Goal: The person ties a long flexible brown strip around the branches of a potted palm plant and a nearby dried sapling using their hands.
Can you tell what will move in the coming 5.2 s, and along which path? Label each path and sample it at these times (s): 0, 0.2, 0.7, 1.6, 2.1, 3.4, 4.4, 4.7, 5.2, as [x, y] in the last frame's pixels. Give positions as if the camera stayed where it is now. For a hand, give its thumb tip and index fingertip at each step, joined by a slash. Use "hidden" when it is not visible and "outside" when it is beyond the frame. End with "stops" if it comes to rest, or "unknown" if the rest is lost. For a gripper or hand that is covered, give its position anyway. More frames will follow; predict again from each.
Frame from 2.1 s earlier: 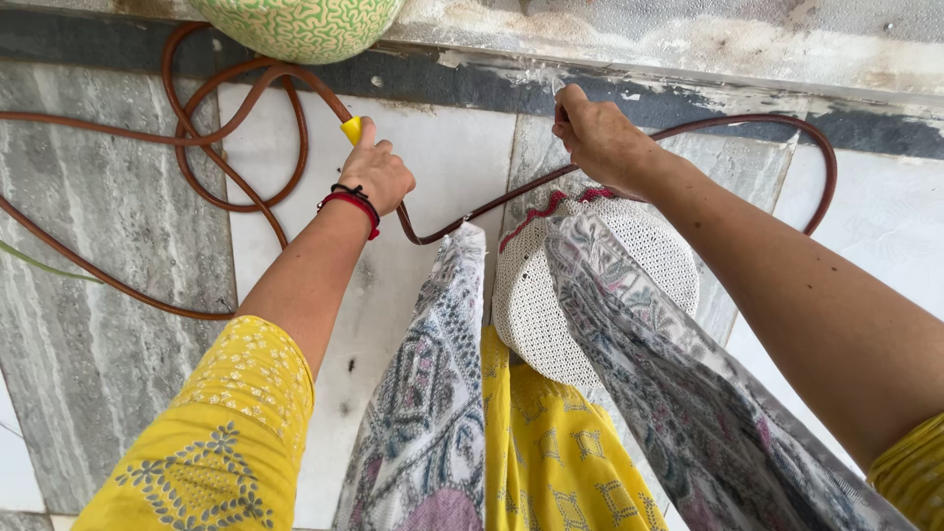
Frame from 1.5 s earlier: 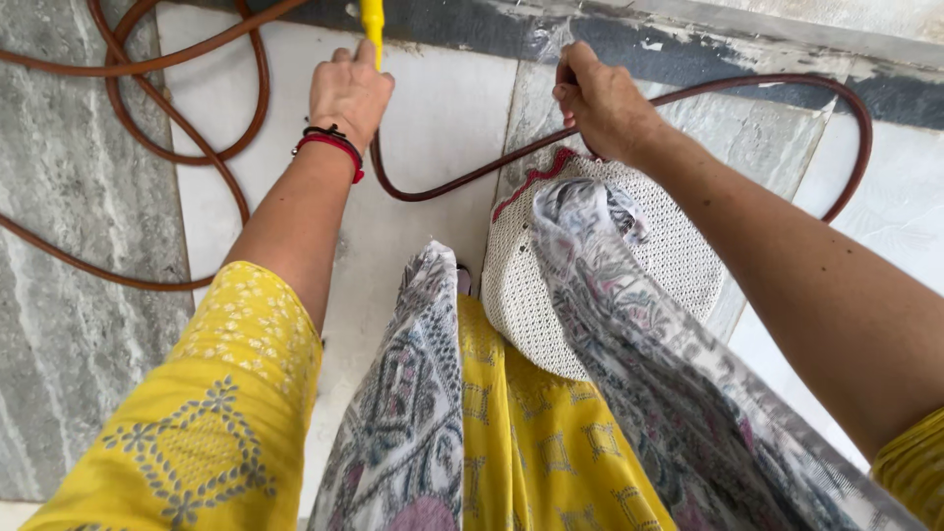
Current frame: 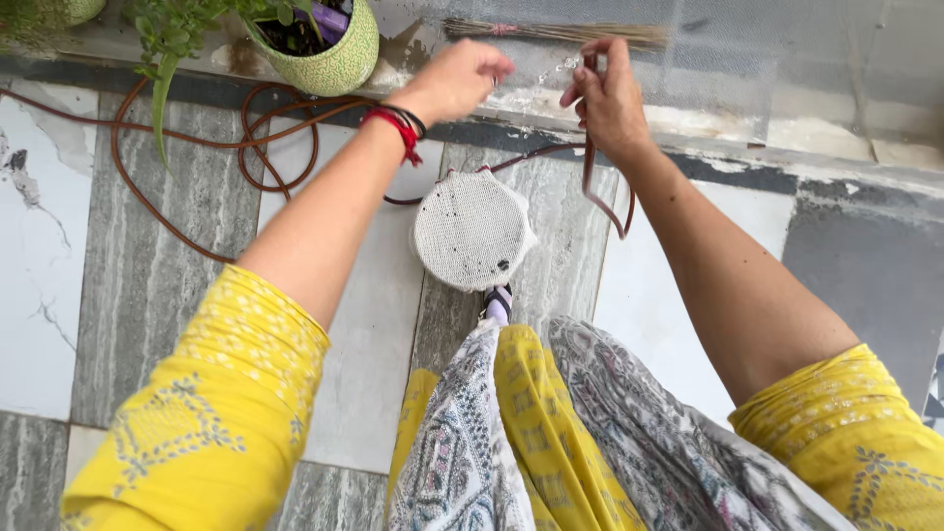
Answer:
long brown hose: [588, 170] [616, 150] [703, 104] [932, 49] outside outside outside outside outside
left hand: [486, 80]/[508, 66] [509, 40]/[531, 28] outside outside outside outside outside outside outside
right hand: [580, 66]/[586, 54] [624, 37]/[635, 33] outside outside outside outside outside outside outside

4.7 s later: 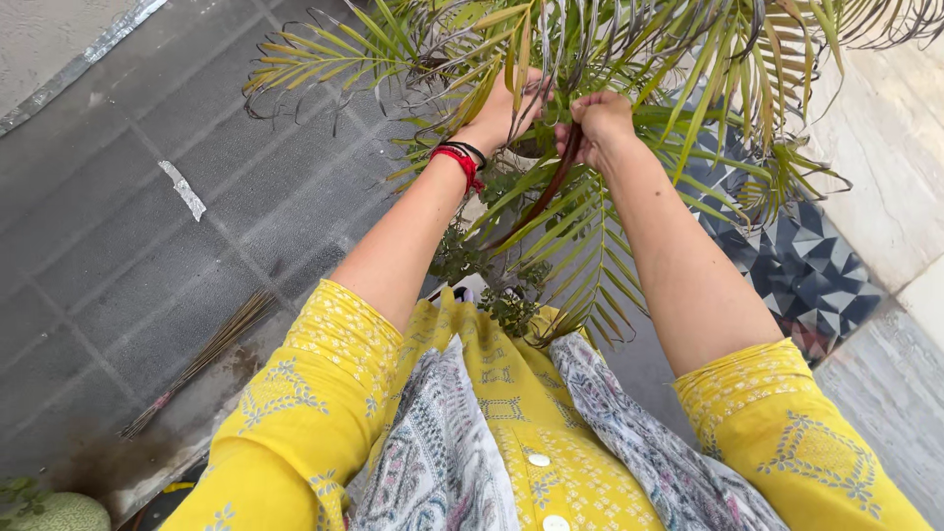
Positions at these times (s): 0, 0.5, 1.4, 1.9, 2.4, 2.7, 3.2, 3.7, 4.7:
long brown hose: [546, 195] [558, 172] [546, 157] [549, 89] [544, 76] [543, 77] [541, 76] [532, 55] [510, 9]
left hand: [546, 89]/[549, 87] [546, 57]/[552, 54] [560, 112]/[554, 106] [552, 84]/[532, 78] [529, 74]/[530, 69] [515, 57]/[522, 86] [531, 77]/[522, 57] [538, 67]/[525, 48] [508, 37]/[509, 15]
right hand: [575, 104]/[578, 102] [582, 85]/[585, 85] [584, 59]/[583, 62] [620, 20]/[600, 29] outside/[603, 18] [636, 1]/[598, 25] [613, 45]/[619, 41] outside [569, 2]/outside

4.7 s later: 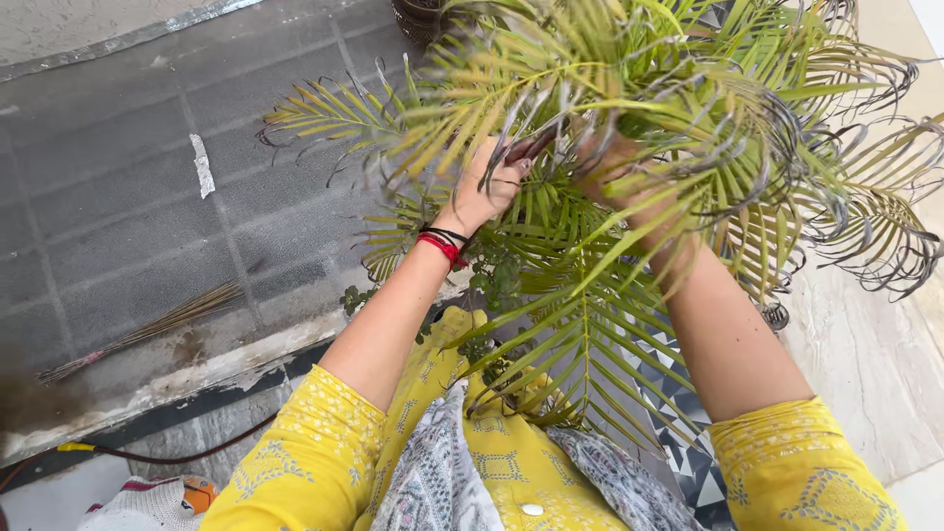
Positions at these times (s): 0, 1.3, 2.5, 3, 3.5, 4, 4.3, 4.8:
long brown hose: [528, 146] [532, 145] [536, 144] [541, 149] [539, 153] [547, 159] [553, 157] [552, 152]
left hand: [520, 168]/[527, 149] [512, 159]/[520, 160] [521, 160]/[526, 157] [524, 163]/[532, 161] [523, 167]/[531, 166] [531, 168]/[536, 164] [535, 168]/[542, 162] [535, 165]/[542, 158]
right hand: [582, 155]/[575, 136] [604, 154]/[648, 150] [620, 185]/[624, 177] [583, 185]/[594, 188] [577, 180]/[572, 173] [577, 163]/[569, 153] [567, 173]/[562, 165] [576, 153]/[567, 152]

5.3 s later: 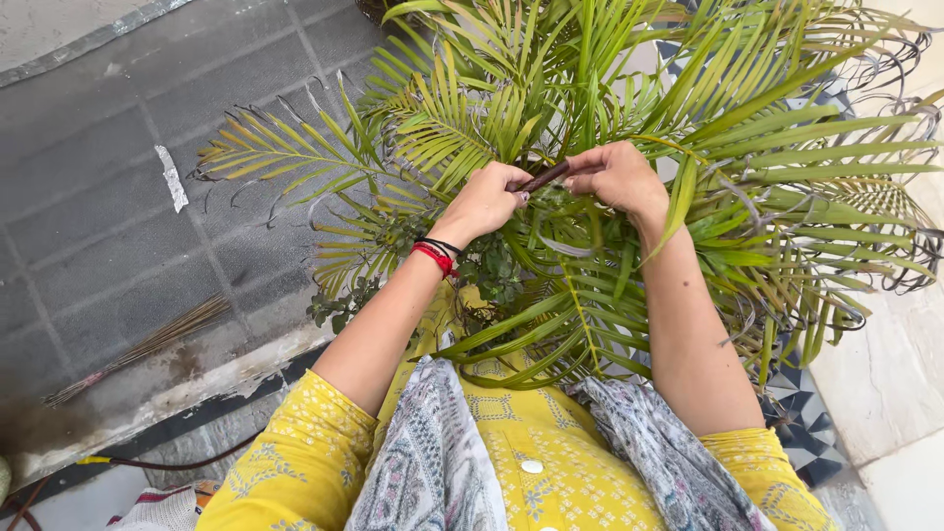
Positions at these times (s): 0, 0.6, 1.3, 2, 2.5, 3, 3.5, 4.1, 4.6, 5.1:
long brown hose: [541, 178] [539, 171] [523, 186] [519, 186] [519, 186] [520, 183] stops
left hand: [524, 200]/[532, 187] [523, 195]/[531, 181] [504, 209]/[512, 190] [498, 208]/[508, 191] [495, 209]/[506, 192] [502, 207]/[509, 194] [507, 209]/[517, 182] stops
right hand: [573, 186]/[566, 170] [607, 160]/[607, 153] [604, 163]/[607, 137] [575, 167]/[569, 153] [572, 152]/[554, 138] [564, 171]/[575, 162] [565, 164]/[560, 158] [567, 166]/[556, 164] [558, 160]/[558, 157] [554, 158]/[558, 150]

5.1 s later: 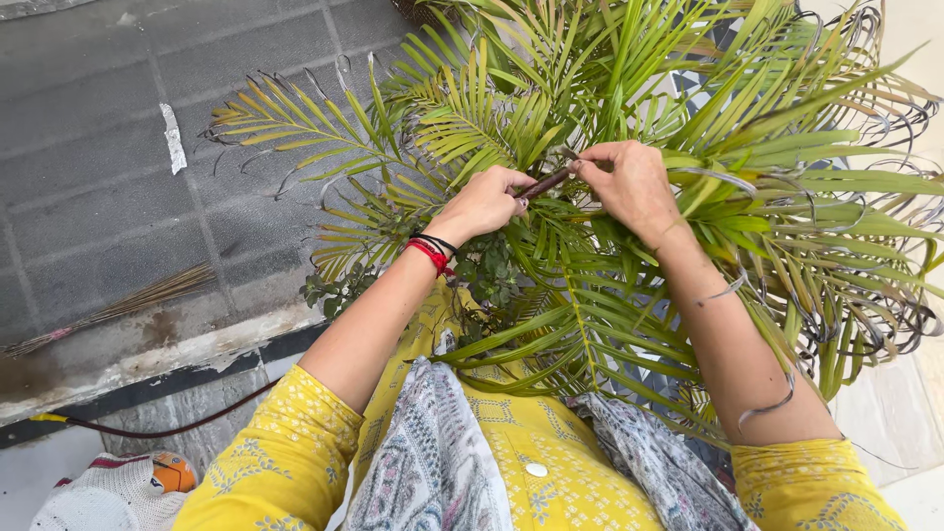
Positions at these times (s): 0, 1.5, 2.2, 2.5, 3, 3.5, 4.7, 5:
long brown hose: [544, 184] [522, 172] [526, 189] [540, 207] [536, 250] [538, 266] [565, 233] [570, 228]
left hand: [522, 210]/[535, 184] [505, 200]/[512, 179] [514, 206]/[516, 199] [527, 229]/[524, 221] [483, 151]/[487, 169] [498, 108]/[495, 109] [599, 133]/[597, 122] [629, 130]/[611, 122]
right hand: [576, 165]/[580, 158] [616, 152]/[615, 144] [530, 179]/[557, 173] [543, 201]/[560, 201] [559, 213]/[569, 213] [563, 222]/[574, 223] [614, 161]/[625, 157] [622, 150]/[634, 147]

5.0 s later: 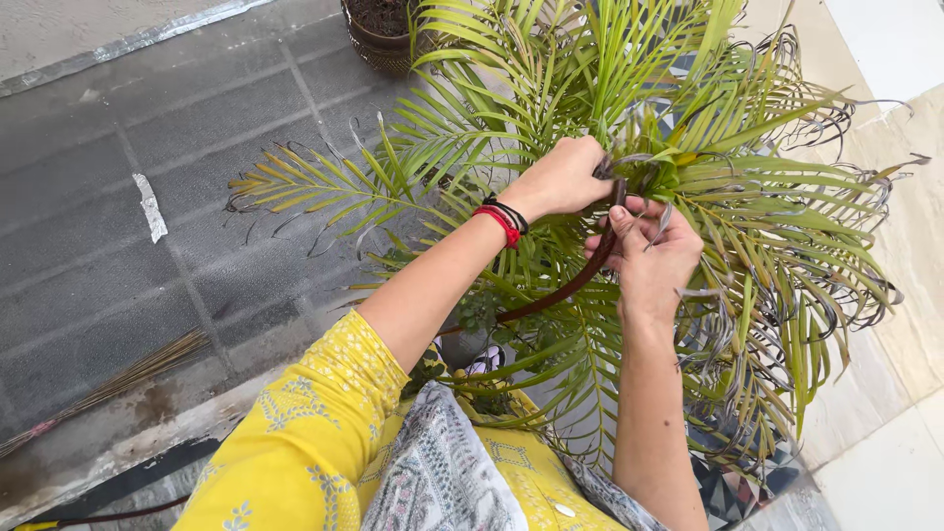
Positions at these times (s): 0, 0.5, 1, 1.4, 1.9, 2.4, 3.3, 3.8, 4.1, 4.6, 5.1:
long brown hose: [578, 280] [579, 275] [573, 283] [575, 290] [575, 294] [579, 300] [570, 302] [569, 307] [571, 307] [574, 302] [579, 300]
left hand: [616, 185]/[598, 179] [615, 179]/[604, 170] [603, 194]/[601, 177] [608, 205]/[612, 204] [602, 189]/[599, 185] [612, 151]/[626, 144] [496, 262]/[476, 232] [522, 227]/[525, 239] [565, 204]/[570, 210] [590, 193]/[598, 198] [603, 188]/[615, 191]
right hand: [617, 207]/[626, 202] [616, 200]/[621, 196] [609, 206]/[622, 181] [611, 209]/[621, 184] [606, 219]/[616, 192] [611, 228]/[618, 205] [592, 237]/[597, 211] [592, 241]/[601, 216] [593, 242]/[602, 216] [595, 236]/[597, 215] [604, 230]/[611, 212]

